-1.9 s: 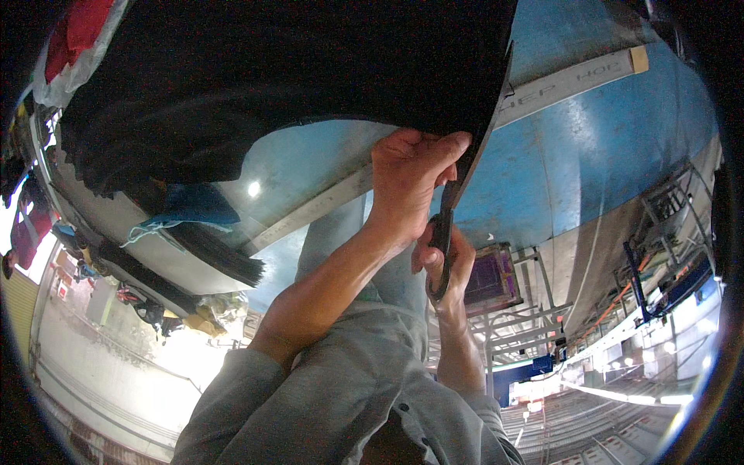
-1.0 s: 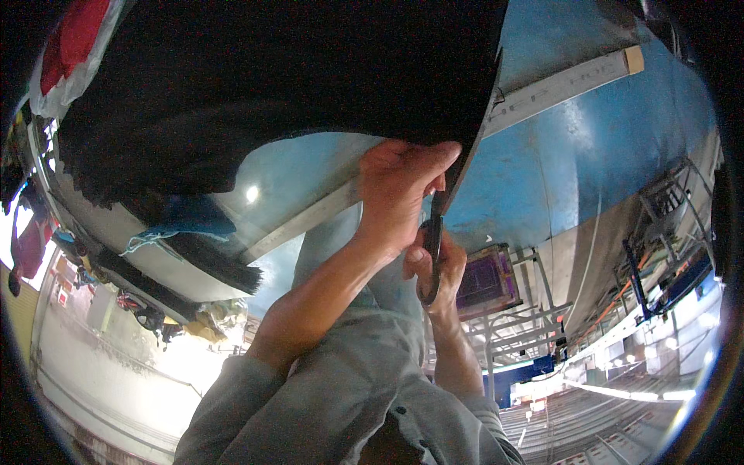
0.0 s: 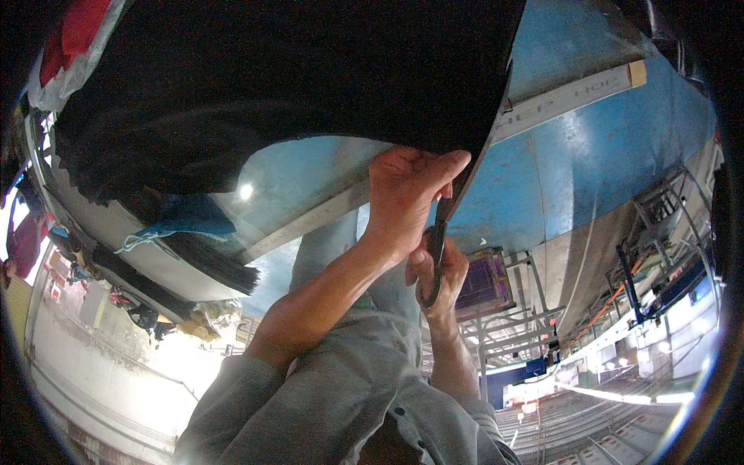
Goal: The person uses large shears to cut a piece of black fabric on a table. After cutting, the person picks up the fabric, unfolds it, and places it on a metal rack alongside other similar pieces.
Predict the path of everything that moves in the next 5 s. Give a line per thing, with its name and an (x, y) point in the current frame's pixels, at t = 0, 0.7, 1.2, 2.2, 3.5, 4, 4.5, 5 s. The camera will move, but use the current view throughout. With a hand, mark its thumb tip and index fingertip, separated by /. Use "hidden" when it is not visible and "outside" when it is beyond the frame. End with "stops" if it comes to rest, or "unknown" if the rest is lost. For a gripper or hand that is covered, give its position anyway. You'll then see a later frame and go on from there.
large black-handled shears: (452, 202) (460, 193) (467, 187) (470, 187) (479, 181) (482, 173) stops
left hand: (464, 158)/(449, 190) (464, 162)/(457, 177) (467, 159)/(452, 189) (468, 165)/(462, 176) (469, 162)/(453, 195) (471, 174)/(468, 177) (474, 176)/(469, 179) (471, 170)/(471, 173)
right hand: (419, 247)/(417, 253) (425, 266)/(424, 254) (429, 255)/(431, 246) (427, 239)/(433, 252) (447, 254)/(443, 237) (447, 238)/(447, 233) (440, 229)/(441, 236) (437, 226)/(442, 234)

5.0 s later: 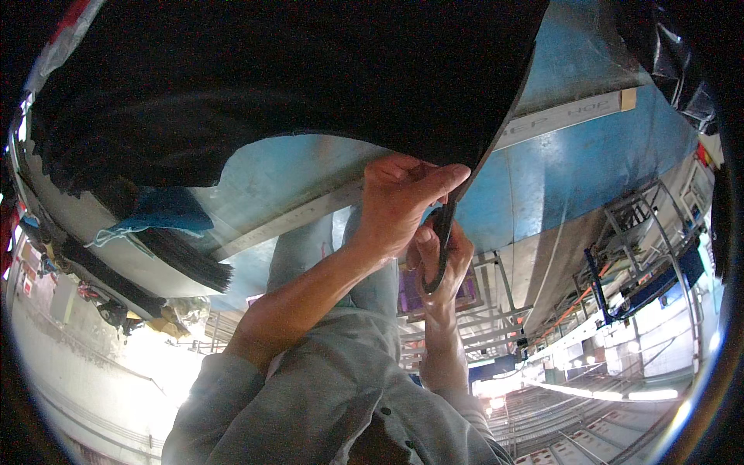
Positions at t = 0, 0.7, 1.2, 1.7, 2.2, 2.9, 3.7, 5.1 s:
large black-handled shears: (470, 181) (471, 182) (477, 169) (477, 168) (478, 169) (473, 161) (477, 158) (478, 155)
black fabric piece: (314, 71) (315, 71) (313, 73) (314, 73) (317, 72) (305, 55) (302, 58) (309, 55)
left hand: (461, 177)/(459, 179) (460, 177)/(459, 180) (457, 179)/(455, 185) (458, 176)/(453, 182) (462, 176)/(448, 193) (470, 91)/(494, 66) (506, 56)/(514, 17) (443, 149)/(431, 184)
right hand: (422, 228)/(424, 236) (428, 240)/(424, 232) (442, 235)/(434, 220) (436, 220)/(431, 226) (430, 214)/(431, 225) (427, 222)/(431, 222) (426, 219)/(432, 228) (443, 217)/(446, 213)

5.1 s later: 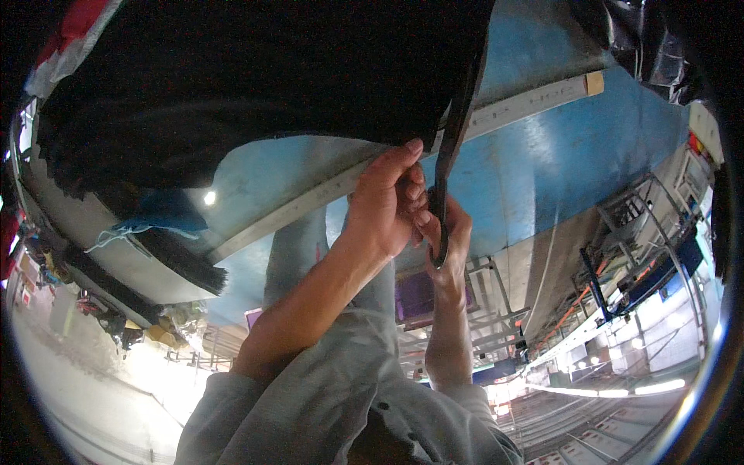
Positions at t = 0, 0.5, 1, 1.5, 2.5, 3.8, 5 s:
large black-handled shears: (449, 151) (451, 156) (455, 144) (452, 143) (454, 142) (450, 144) (457, 135)
left hand: (413, 146)/(404, 179) (425, 161)/(411, 189) (423, 165)/(419, 180) (424, 169)/(415, 189) (422, 173)/(415, 187) (415, 171)/(412, 184) (417, 179)/(415, 189)
right hand: (418, 210)/(423, 209) (432, 249)/(415, 218) (439, 223)/(418, 207) (424, 216)/(417, 200) (428, 220)/(414, 201) (417, 209)/(409, 207) (432, 216)/(419, 190)

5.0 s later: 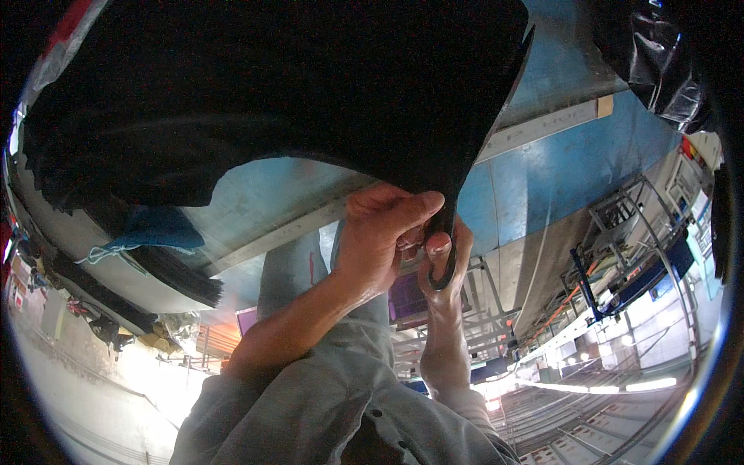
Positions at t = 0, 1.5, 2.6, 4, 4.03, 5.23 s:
large black-handled shears: (468, 156) (468, 152) (477, 141) (475, 140) (475, 141) (479, 130)
right hand: (444, 241)/(426, 208) (436, 215)/(419, 218) (460, 225)/(433, 195) (442, 212)/(427, 206) (441, 211)/(426, 208) (452, 206)/(432, 189)

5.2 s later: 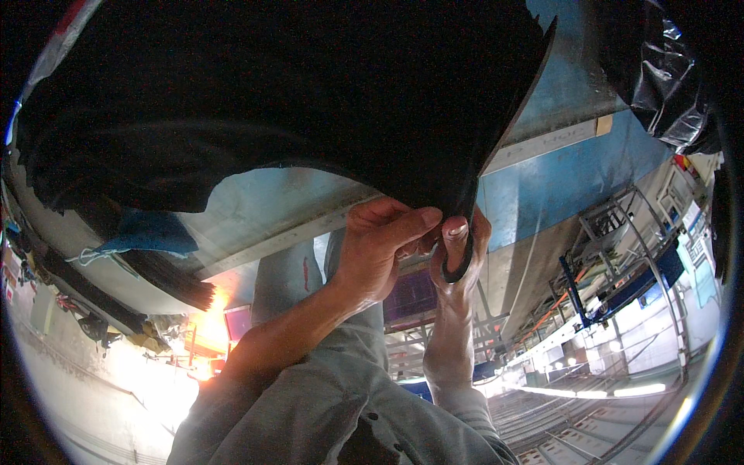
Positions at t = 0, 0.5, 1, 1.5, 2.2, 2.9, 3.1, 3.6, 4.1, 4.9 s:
large black-handled shears: (487, 145) (485, 146) (484, 146) (496, 138) (500, 126) (498, 126) (498, 126) (506, 119) (505, 114) (524, 155)
right hand: (460, 220)/(436, 200) (459, 213)/(436, 212) (455, 215)/(436, 212) (456, 224)/(455, 185) (466, 203)/(447, 185) (472, 193)/(447, 200) (467, 195)/(447, 198) (473, 200)/(454, 188) (477, 183)/(454, 187) (502, 222)/(472, 215)

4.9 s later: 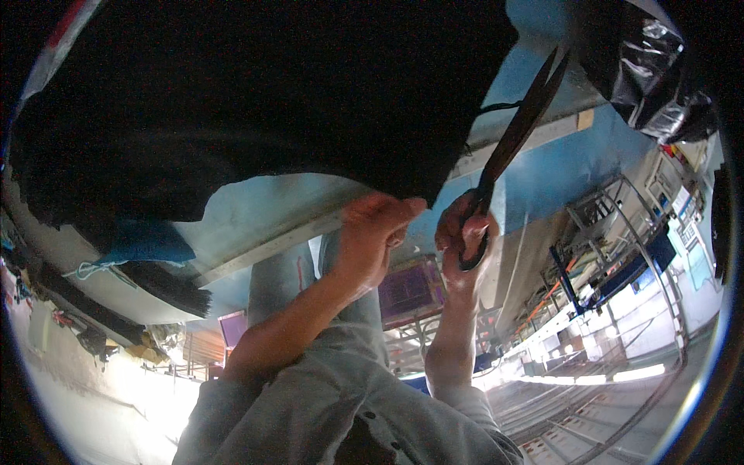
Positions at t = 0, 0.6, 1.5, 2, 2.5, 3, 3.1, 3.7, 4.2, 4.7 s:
large black-handled shears: (506, 151) (502, 215) (534, 188) (571, 91) (578, 100) outside outside outside outside outside
black fabric piece: (288, 95) (303, 74) (303, 74) (233, 95) (228, 97) (273, 114) (273, 114) (273, 114) (273, 114) (297, 95)
left hand: (415, 207)/(403, 222) (431, 212)/(428, 211) (373, 217)/(365, 203) (404, 155)/(405, 165) (422, 152)/(424, 159) (480, 179)/(480, 175) (498, 168)/(500, 164) (508, 118)/(506, 100) (491, 65)/(508, 39) (480, 46)/(491, 31)
right hand: (487, 216)/(459, 211) (482, 273)/(469, 265) (515, 230)/(521, 220) (541, 173)/(537, 155) (548, 173)/(548, 157) (517, 36)/(530, 37) (507, 25)/(526, 28) (504, 22)/(525, 23) (513, 20)/(520, 21) (516, 17)/(529, 18)

